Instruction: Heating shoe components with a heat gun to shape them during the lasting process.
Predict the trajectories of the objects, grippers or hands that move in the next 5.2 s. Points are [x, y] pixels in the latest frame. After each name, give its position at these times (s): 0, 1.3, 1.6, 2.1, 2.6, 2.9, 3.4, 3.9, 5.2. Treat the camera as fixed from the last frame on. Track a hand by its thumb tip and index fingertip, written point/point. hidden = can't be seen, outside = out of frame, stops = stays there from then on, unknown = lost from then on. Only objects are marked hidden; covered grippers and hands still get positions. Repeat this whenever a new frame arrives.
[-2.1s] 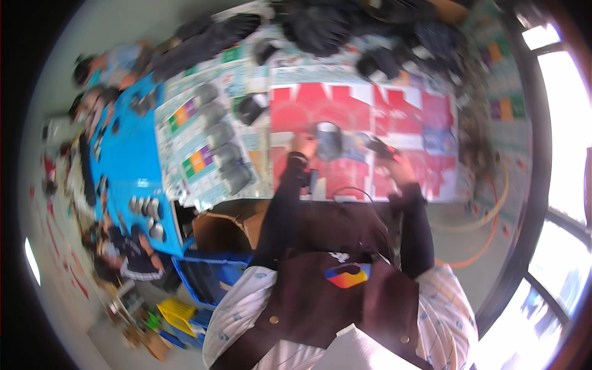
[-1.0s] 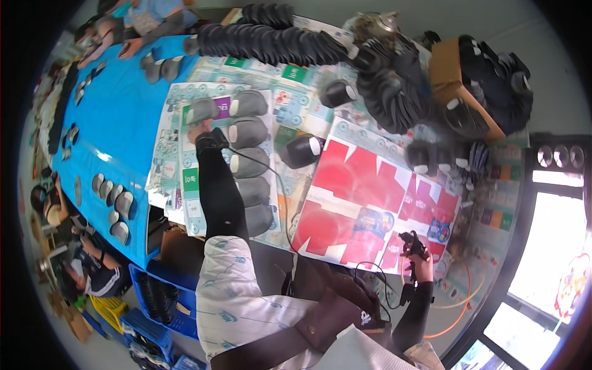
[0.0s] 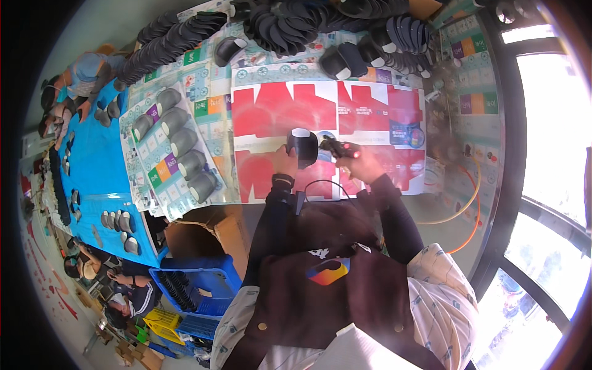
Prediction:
black spray gun with hoses: [337, 148] [334, 155] [327, 148] [329, 161] [335, 151] [334, 164] [331, 144] [328, 146] [359, 152]
left hand: [293, 146]/[287, 146] [300, 147]/[296, 139] [299, 147]/[296, 140] [297, 147]/[296, 143] [299, 146]/[297, 143] [299, 145]/[294, 141] [286, 143]/[282, 142] [268, 153]/[268, 152] [298, 144]/[292, 144]
right hand: [341, 160]/[338, 150] [338, 161]/[339, 156] [327, 156]/[329, 149] [331, 166]/[332, 159] [338, 160]/[339, 154] [338, 167]/[338, 162] [333, 153]/[331, 152] [331, 154]/[333, 156] [361, 160]/[359, 152]

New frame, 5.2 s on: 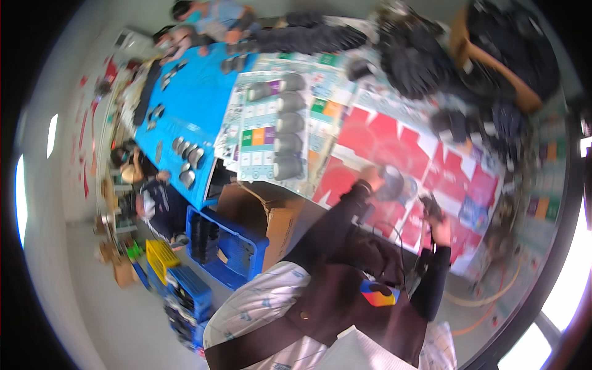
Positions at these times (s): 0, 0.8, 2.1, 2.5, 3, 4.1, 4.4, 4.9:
black spray gun with hoses: [431, 208] [453, 209] [447, 221] [445, 227] [442, 255] [414, 215] [412, 204] [411, 212]
dark shoe piece with white tab: [389, 183] [315, 127] [265, 110] stops
dark shoe piece with white tab: [360, 68] [360, 68] [360, 68] [360, 68] [371, 76] [393, 196] stops
left hand: [384, 177]/[380, 175] [311, 139]/[308, 133] [267, 119]/[265, 119] [309, 83]/[301, 77] [366, 72]/[361, 70] [387, 193]/[380, 188] [382, 188]/[380, 186] [387, 189]/[385, 187]
right hand: [429, 215]/[431, 208] [449, 217]/[448, 209] [444, 231]/[444, 216] [435, 225]/[434, 218] [437, 261]/[440, 254] [414, 222]/[416, 214] [411, 210]/[413, 206] [411, 215]/[413, 212]

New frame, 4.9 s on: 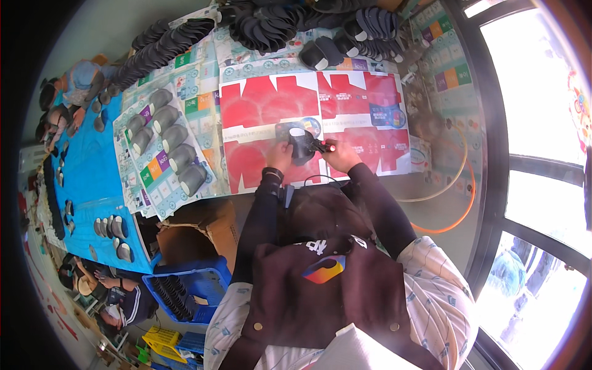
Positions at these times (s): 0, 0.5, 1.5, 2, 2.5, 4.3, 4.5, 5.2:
black spray gun with hoses: [322, 146] [320, 145] [325, 152] [324, 156] [321, 144] [353, 134] [368, 128] [349, 131]
dark shoe piece with white tab: [301, 145] [297, 144] [301, 145] [300, 146] [297, 147] [312, 150] [225, 126] [144, 158]
left hand: [290, 142]/[287, 142] [287, 143]/[283, 141] [289, 143]/[287, 142] [293, 142]/[286, 141] [287, 142]/[280, 140] [298, 147]/[293, 147] [225, 140]/[224, 132] [154, 166]/[153, 164]
right hand: [324, 148]/[325, 145] [321, 148]/[323, 145] [327, 155]/[326, 150] [331, 155]/[331, 154] [323, 151]/[321, 151] [354, 140]/[347, 134] [371, 136]/[364, 129] [349, 140]/[346, 134]

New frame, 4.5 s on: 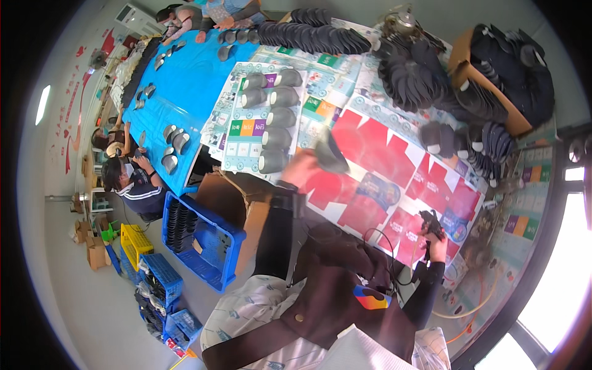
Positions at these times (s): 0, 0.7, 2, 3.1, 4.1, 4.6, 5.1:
black spray gun with hoses: [431, 225] [416, 219] [415, 220] [399, 216] [393, 224] [392, 231] [400, 222]
dark shoe piece with white tab: [330, 154] [243, 124] stops
dark shoe piece with white tab: [432, 138] [432, 138] [348, 204] [380, 207] [378, 208] [381, 209] [383, 210]
left hand: [319, 158]/[322, 151] [244, 128]/[245, 126] [341, 198]/[334, 196] [372, 200]/[371, 193] [368, 198]/[367, 195] [371, 200]/[368, 195] [374, 202]/[371, 197]
right hand: [429, 233]/[428, 224] [411, 227]/[412, 220] [410, 227]/[413, 217] [399, 220]/[400, 215] [392, 229]/[395, 220] [391, 233]/[392, 227] [400, 227]/[403, 224]

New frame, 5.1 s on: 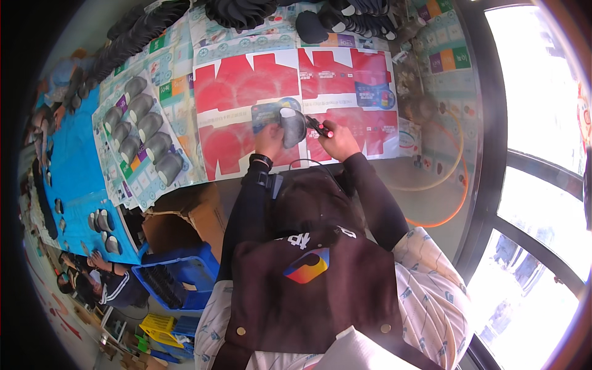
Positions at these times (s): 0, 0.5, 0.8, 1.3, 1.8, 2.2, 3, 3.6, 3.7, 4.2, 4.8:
black spray gun with hoses: [318, 127] [313, 119] [311, 118] [307, 121] [311, 134] [345, 117] [332, 106] [330, 109] [334, 111] [354, 126] [384, 152]
dark shoe piece with white tab: [292, 127] [293, 127] [292, 126] [292, 126] [292, 126] [292, 128] [141, 173] stops
left hand: [283, 126]/[277, 123] [276, 127]/[270, 123] [252, 134]/[251, 132] [244, 138]/[246, 137] [253, 131]/[253, 130] [279, 126]/[274, 128] [147, 181]/[145, 178] [146, 191]/[146, 192] [152, 168]/[152, 167] [264, 55]/[252, 55] [310, 30]/[310, 22]
right hand: [321, 132]/[323, 127] [315, 127]/[313, 126] [312, 126]/[313, 128] [312, 131]/[311, 128] [315, 139]/[310, 131] [342, 125]/[339, 117] [333, 113]/[328, 107] [333, 118]/[327, 112] [335, 121]/[329, 115] [352, 135]/[354, 125] [384, 159]/[384, 150]

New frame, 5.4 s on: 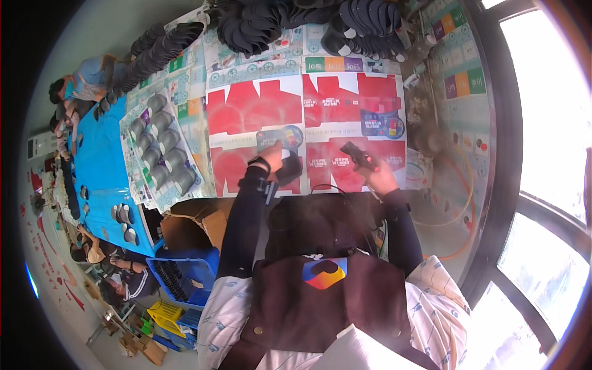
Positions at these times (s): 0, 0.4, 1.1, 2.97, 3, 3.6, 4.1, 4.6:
black spray gun with hoses: [358, 156] [331, 166] [307, 158] [310, 172] [311, 169] [309, 167] [304, 151] [308, 148]
dark shoe piece with white tab: [288, 168] [296, 159] [291, 154] stops
left hand: [277, 156]/[279, 143] [288, 160]/[282, 154] [284, 156]/[280, 148] [283, 152]/[280, 147] [283, 152]/[280, 148] [283, 149]/[275, 146] [245, 152]/[245, 150] [242, 157]/[243, 156]
right hand: [358, 166]/[360, 155] [334, 177]/[336, 169] [310, 162]/[314, 158] [309, 175]/[312, 171] [310, 173]/[314, 169] [308, 175]/[307, 172] [307, 159]/[307, 154] [309, 157]/[310, 156]

